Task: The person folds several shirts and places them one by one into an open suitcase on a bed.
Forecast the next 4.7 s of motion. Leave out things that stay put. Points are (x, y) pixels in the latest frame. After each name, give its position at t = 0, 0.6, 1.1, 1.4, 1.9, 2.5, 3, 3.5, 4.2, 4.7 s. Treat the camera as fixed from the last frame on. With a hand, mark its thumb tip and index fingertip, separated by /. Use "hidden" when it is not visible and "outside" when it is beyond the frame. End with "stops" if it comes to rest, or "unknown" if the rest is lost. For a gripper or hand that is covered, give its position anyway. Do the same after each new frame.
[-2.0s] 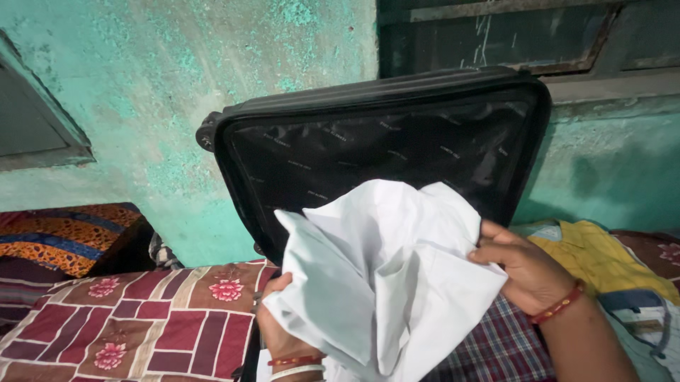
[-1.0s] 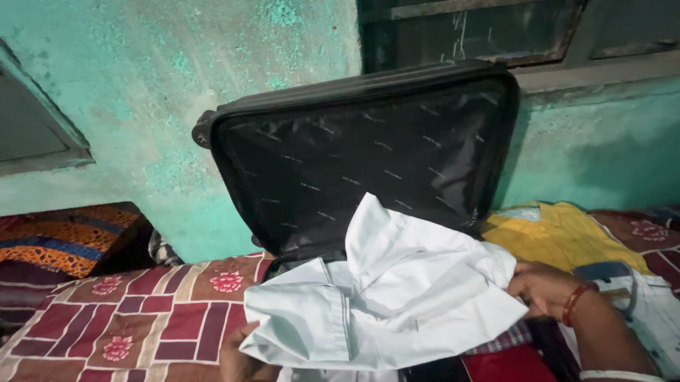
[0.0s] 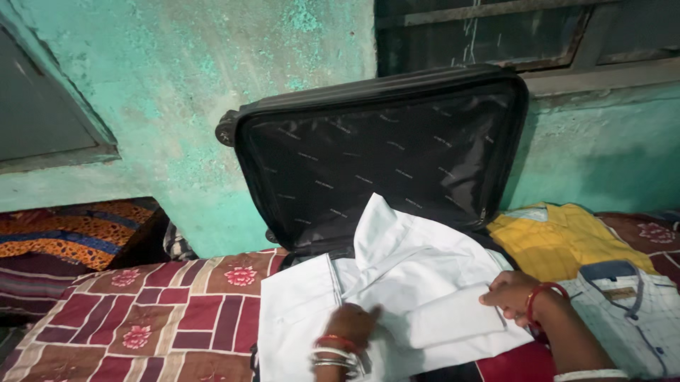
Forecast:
white collared shirt: (388, 302) (400, 295) stops
left hand: (378, 314)/(363, 324) (385, 294)/(385, 280) (388, 290)/(382, 270) (387, 299)/(391, 284) (403, 347)/(395, 316) (397, 319)/(388, 300) (411, 325)/(391, 327) (400, 310)/(390, 313) (397, 308)/(380, 282) (400, 332)/(403, 322)
right hand: (483, 300)/(493, 294) (477, 293)/(474, 265) (461, 284)/(458, 270) (477, 270)/(470, 258) (498, 321)/(489, 312) (467, 299)/(461, 265) (482, 304)/(479, 270) (473, 285)/(459, 267) (469, 266)/(466, 257) (492, 312)/(482, 302)

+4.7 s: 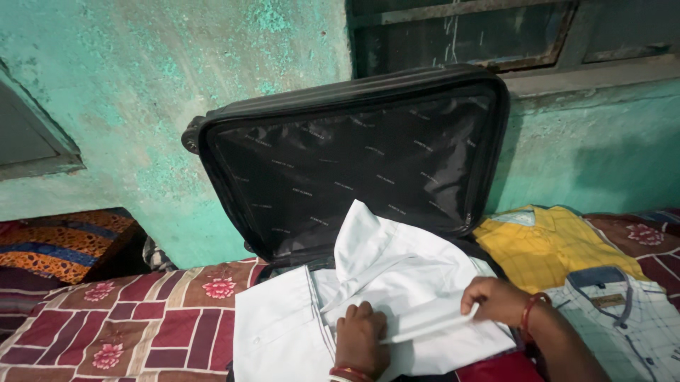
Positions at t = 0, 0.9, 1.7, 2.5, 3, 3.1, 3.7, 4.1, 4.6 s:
left hand: (379, 346)/(382, 336) (385, 309)/(377, 301) (359, 264)/(334, 265) (368, 259)/(355, 254) (376, 286)/(362, 262) (369, 280)/(359, 263) (355, 276)/(363, 269) (381, 286)/(378, 287) (398, 338)/(381, 316)
right hand: (475, 322)/(466, 312) (443, 326)/(438, 323) (419, 242)/(424, 221) (471, 255)/(468, 258) (440, 265)/(458, 275) (433, 275)/(439, 261) (439, 260)/(435, 251) (426, 283)/(427, 279) (420, 285)/(422, 284)

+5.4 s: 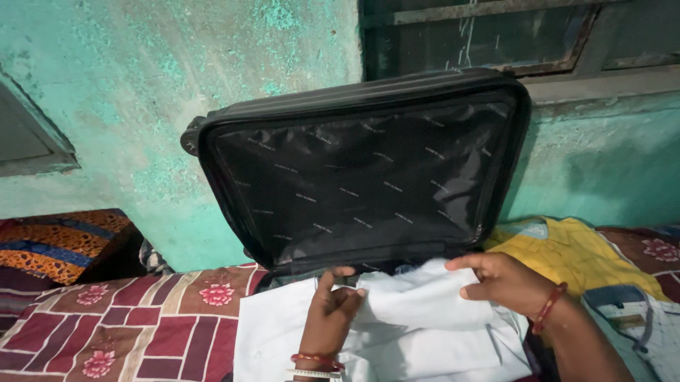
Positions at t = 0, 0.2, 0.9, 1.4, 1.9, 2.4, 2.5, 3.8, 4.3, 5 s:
white collared shirt: (382, 329) (382, 331) (385, 334) (385, 334) (387, 333) (390, 331) (390, 331) (399, 332) (396, 335) (386, 331)
left hand: (362, 294)/(357, 279) (368, 302)/(370, 283) (377, 329)/(372, 318) (374, 304)/(366, 306) (377, 316)/(369, 310) (373, 313)/(361, 295) (374, 313)/(361, 296) (391, 308)/(381, 292) (392, 299)/(383, 280) (318, 304)/(297, 289)
right hand: (460, 294)/(445, 270) (459, 292)/(454, 280) (464, 306)/(463, 308) (456, 280)/(450, 281) (455, 302)/(457, 304) (447, 287)/(457, 269) (447, 289)/(457, 271) (438, 290)/(443, 267) (412, 309)/(410, 279) (414, 291)/(416, 279)

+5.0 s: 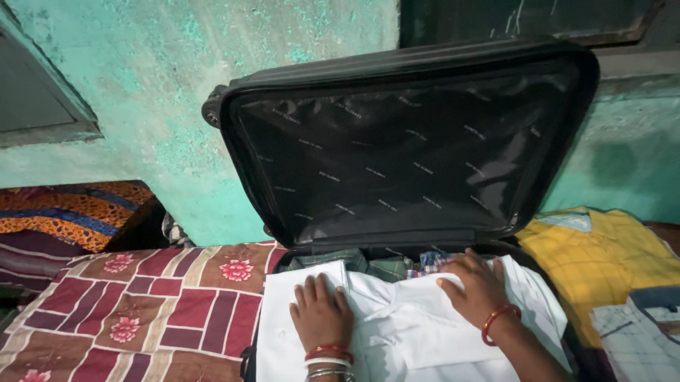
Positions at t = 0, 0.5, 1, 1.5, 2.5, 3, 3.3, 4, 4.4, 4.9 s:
white collared shirt: (409, 324) (408, 326) (404, 325) (404, 324) (406, 316) (379, 322) (354, 322) (334, 319) (338, 318) (386, 314)
left hand: (338, 290)/(317, 273) (340, 289)/(320, 271) (341, 290)/(306, 275) (362, 325)/(314, 283) (340, 338)/(315, 309) (236, 336)/(253, 310) (187, 326)/(209, 294) (163, 301)/(188, 290) (158, 298)/(184, 281) (262, 298)/(266, 276)
right hand: (441, 284)/(444, 271) (439, 285)/(437, 267) (402, 283)/(402, 261) (380, 301)/(374, 276) (322, 269)/(334, 264) (244, 263)/(241, 251) (203, 291)/(214, 269) (179, 289)/(173, 280) (200, 286)/(196, 283) (281, 256)/(253, 271)

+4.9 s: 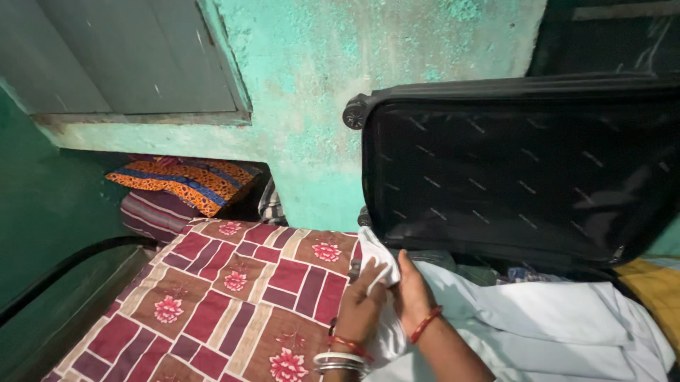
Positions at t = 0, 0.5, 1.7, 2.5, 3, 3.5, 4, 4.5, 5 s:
white collared shirt: (505, 324) (514, 334) (514, 339) (517, 341) (564, 349) (581, 347) (566, 341) (564, 351) (574, 349)
left hand: (382, 285)/(386, 266) (421, 300)/(426, 287) (393, 327)/(371, 316) (382, 314)/(366, 302) (470, 295)/(449, 271) (570, 327)/(521, 264) (627, 353)/(584, 284) (502, 318)/(467, 301) (520, 308)/(513, 321)
right hand: (402, 251)/(371, 260) (428, 274)/(416, 281) (409, 315)/(417, 288) (419, 310)/(413, 292) (484, 271)/(457, 289) (554, 290)/(535, 284) (612, 318)/(588, 297) (615, 333)/(614, 314) (605, 317)/(618, 292)

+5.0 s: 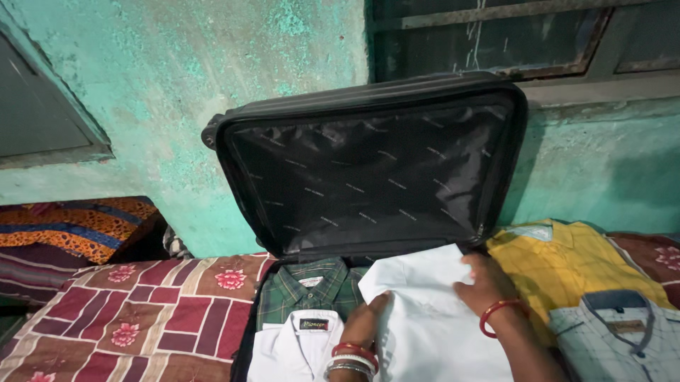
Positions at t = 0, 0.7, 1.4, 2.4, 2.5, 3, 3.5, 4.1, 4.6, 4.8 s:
white collared shirt: (433, 318) (435, 321) (415, 313) (393, 291) (389, 283) (357, 317) (353, 302) (371, 293) (386, 291) (380, 300)
left hand: (384, 293)/(388, 305) (405, 304)/(398, 263) (392, 318)/(406, 278) (268, 269)/(298, 307) (276, 280)/(317, 334) (311, 293)/(369, 292) (306, 293)/(318, 273) (326, 295)/(338, 274) (331, 296)/(364, 273) (329, 296)/(357, 279)
right hand: (456, 284)/(465, 259) (411, 258)/(412, 243) (416, 240)/(406, 230) (401, 245)/(394, 225) (407, 241)/(399, 222) (419, 338)/(401, 323) (432, 341)/(394, 318) (426, 281)/(415, 295) (447, 257)/(450, 256) (458, 248)/(459, 246)

